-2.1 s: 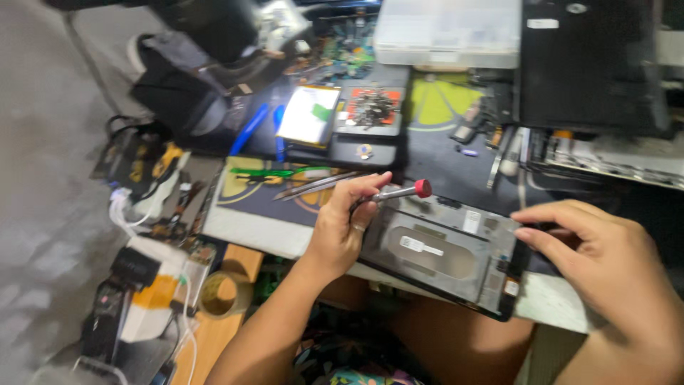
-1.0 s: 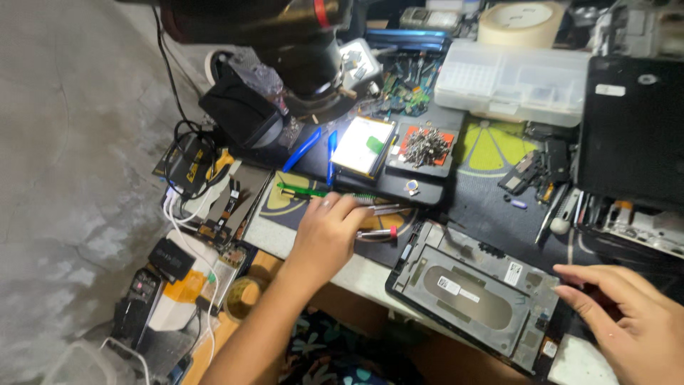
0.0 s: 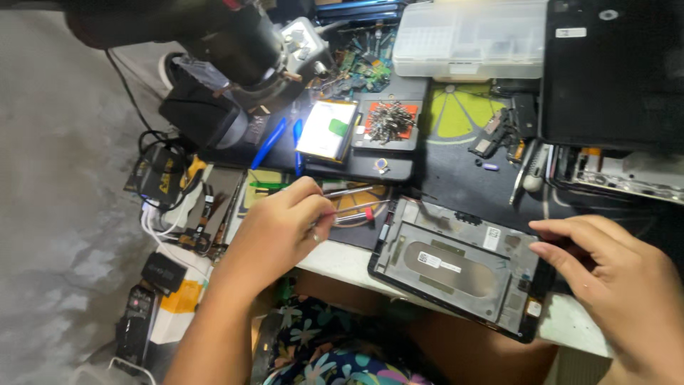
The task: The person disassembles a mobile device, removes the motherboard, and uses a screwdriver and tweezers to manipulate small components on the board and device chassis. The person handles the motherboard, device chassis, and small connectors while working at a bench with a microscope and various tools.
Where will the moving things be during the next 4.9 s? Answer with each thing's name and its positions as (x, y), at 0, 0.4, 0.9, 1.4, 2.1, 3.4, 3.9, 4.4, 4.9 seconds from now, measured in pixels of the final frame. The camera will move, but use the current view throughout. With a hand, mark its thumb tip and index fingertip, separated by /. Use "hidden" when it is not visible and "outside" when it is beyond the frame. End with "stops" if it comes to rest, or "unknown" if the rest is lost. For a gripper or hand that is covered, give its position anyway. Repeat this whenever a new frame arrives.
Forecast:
flat metal pry tool: (342, 211) (452, 214) (493, 220) (523, 239) (495, 286) (543, 296) (554, 295) (542, 306) (532, 326)
left hand: (331, 225)/(325, 216) (442, 221)/(435, 204) (482, 234)/(471, 198) (472, 217)/(497, 203) (482, 298)/(469, 285) (508, 293)/(515, 285) (516, 303)/(534, 294) (507, 313)/(532, 306) (512, 330)/(519, 319)
right hand: (538, 253)/(542, 230) (542, 256)/(546, 232) (536, 286)/(534, 278) (555, 292)/(558, 290) (538, 265)/(538, 247) (540, 269)/(538, 253) (542, 267)/(538, 254) (542, 268)/(539, 252) (541, 275)/(534, 266)

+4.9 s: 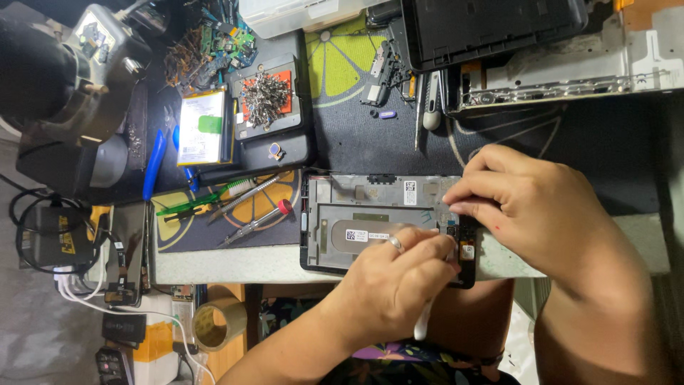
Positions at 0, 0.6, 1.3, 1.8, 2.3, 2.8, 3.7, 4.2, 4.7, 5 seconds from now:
flat metal pry tool: (434, 291) (420, 310) (437, 313) (425, 309) (397, 298) (399, 295) (399, 293) (400, 295) (405, 295) (413, 295)
tiny black camera module: (451, 229) (451, 229) (451, 229) (451, 229) (451, 229) (451, 229) (451, 229) (451, 229) (443, 233) (441, 238)
left hand: (443, 279)/(445, 266) (439, 289)/(427, 292) (443, 289)/(438, 281) (438, 287)/(418, 293) (417, 268)/(402, 277) (418, 266)/(405, 272) (418, 267)/(405, 274) (418, 269)/(405, 274) (422, 270)/(409, 271) (428, 268)/(407, 276)
right hand: (463, 206)/(455, 198) (450, 220)/(451, 204) (458, 223)/(450, 206) (460, 223)/(448, 205) (460, 224)/(448, 205) (466, 238)/(446, 217) (468, 212)/(460, 194) (478, 206)/(469, 193) (454, 232)/(457, 220) (452, 238)/(454, 229)

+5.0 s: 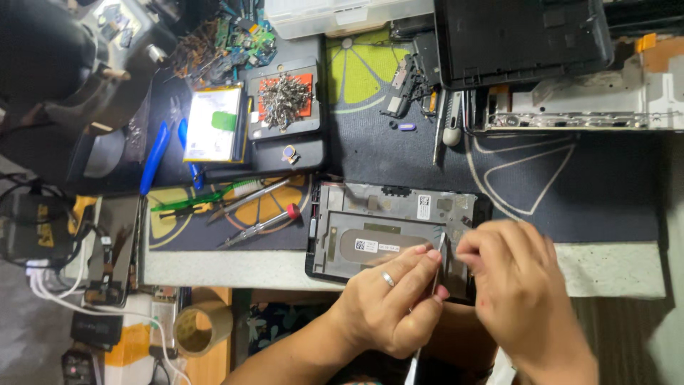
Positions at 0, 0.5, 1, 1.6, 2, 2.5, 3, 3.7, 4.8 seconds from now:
flat metal pry tool: (429, 310) (424, 314) (347, 200) (399, 202) (382, 211) (319, 238) stops
tiny black camera module: (457, 255) (512, 237) (491, 154) (508, 154) (504, 155) (488, 171) (481, 174) (485, 177) (485, 182)
left hand: (446, 283)/(425, 291) (441, 290)/(428, 287) (388, 240)/(384, 219) (457, 245)/(455, 231) (469, 243)/(465, 234) (474, 195)/(466, 181) (471, 193)/(472, 181) (470, 195)/(467, 181) (476, 201)/(478, 194)
right hand: (467, 255)/(470, 246) (525, 231)/(531, 221) (511, 163)/(508, 141) (533, 162)/(525, 142) (529, 165)/(524, 142) (510, 174)/(504, 154) (503, 179)/(496, 160) (505, 182)/(498, 162) (507, 178)/(531, 133)

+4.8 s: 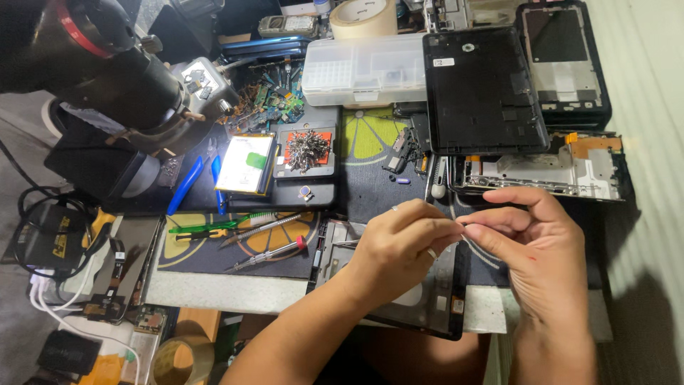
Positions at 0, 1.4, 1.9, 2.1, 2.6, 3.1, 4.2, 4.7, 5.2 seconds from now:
tiny black camera module: (461, 227) (458, 231) (461, 244) (459, 241) (440, 240) (344, 180) (353, 190) (344, 188) (335, 191)
left hand: (454, 234)/(456, 227) (453, 234)/(444, 224) (456, 247)/(447, 235) (454, 247)/(444, 236) (430, 245)/(418, 233) (325, 190)/(320, 173) (335, 192)/(330, 176) (333, 191)/(326, 177) (333, 193)/(325, 186)
right hand: (476, 226)/(490, 197) (474, 239)/(483, 226) (471, 257)/(531, 231) (472, 255)/(517, 233) (455, 246)/(481, 216) (365, 177)/(375, 143) (375, 188)/(386, 158) (368, 192)/(381, 164) (356, 202)/(376, 163)

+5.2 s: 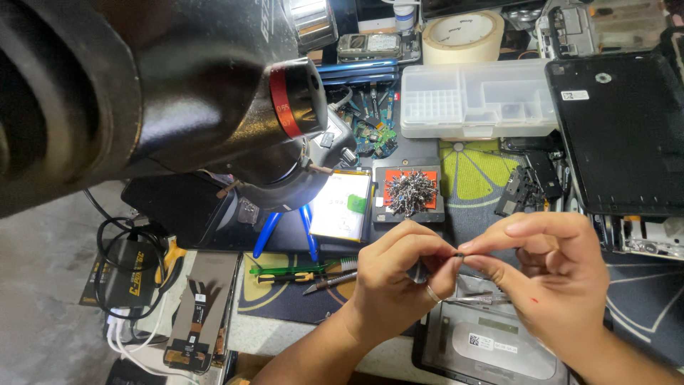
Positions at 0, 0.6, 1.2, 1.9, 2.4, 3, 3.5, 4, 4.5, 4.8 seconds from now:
tiny black camera module: (458, 255) (466, 246) (470, 245) (468, 243) (469, 247) (463, 255) (471, 244) (472, 243) (467, 254) (463, 254)
left hand: (458, 258)/(451, 250) (462, 255)/(455, 245) (463, 252)/(458, 241) (464, 250)/(459, 235) (462, 253)/(459, 239) (454, 254)/(452, 248) (456, 254)/(461, 242) (462, 256)/(462, 236) (460, 259)/(462, 247) (448, 274)/(459, 256)
right hand: (477, 266)/(518, 226) (484, 256)/(532, 231) (488, 253)/(530, 228) (487, 258)/(525, 234) (487, 262)/(523, 234) (479, 264)/(512, 234) (484, 246)/(507, 218) (490, 239)/(487, 207) (482, 250)/(481, 211) (473, 252)/(487, 217)

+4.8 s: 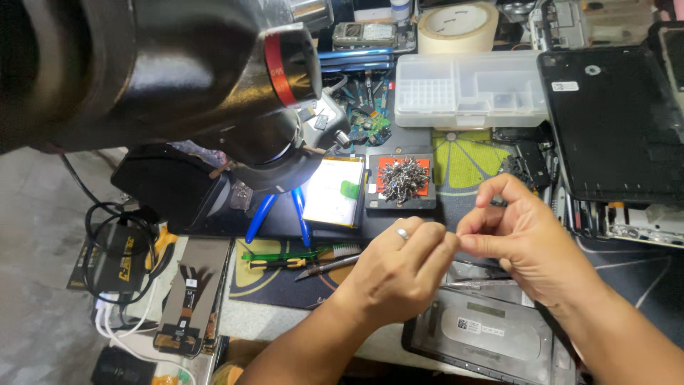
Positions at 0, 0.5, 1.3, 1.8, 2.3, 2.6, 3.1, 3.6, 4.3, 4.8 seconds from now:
tiny black camera module: (457, 240) (460, 227) (449, 221) (451, 222) (459, 223) (454, 220) (458, 221) (453, 221) stops
left hand: (443, 257)/(453, 240) (453, 236)/(451, 220) (441, 228)/(439, 219) (443, 227)/(440, 214) (444, 229)/(446, 216) (444, 229)/(443, 215) (445, 229)/(449, 216) (443, 226)/(443, 215) stops
right hand: (467, 239)/(482, 205) (474, 224)/(495, 188) (468, 227)/(489, 199) (470, 225)/(487, 197) (476, 221)/(488, 193) (475, 218)/(484, 194) (472, 217)/(481, 194) (471, 218)/(479, 194) (469, 223)/(481, 195) (466, 231)/(482, 200)

